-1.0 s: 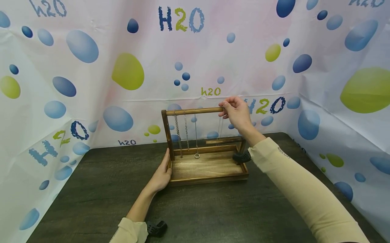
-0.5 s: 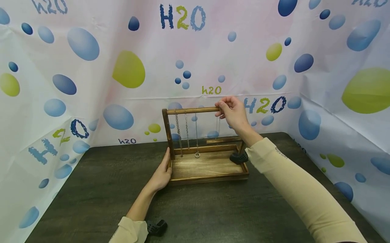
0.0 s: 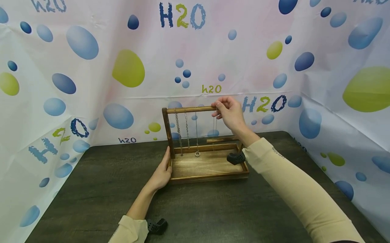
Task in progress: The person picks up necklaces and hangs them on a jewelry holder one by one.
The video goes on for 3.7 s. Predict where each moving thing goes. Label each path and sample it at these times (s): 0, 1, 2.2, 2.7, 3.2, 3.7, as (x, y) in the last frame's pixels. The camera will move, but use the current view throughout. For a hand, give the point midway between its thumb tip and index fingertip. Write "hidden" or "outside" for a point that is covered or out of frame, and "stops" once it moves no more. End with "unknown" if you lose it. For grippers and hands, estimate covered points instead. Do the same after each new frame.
right hand: (215, 102) (212, 104) (210, 111) (210, 113) (210, 115) (210, 119)

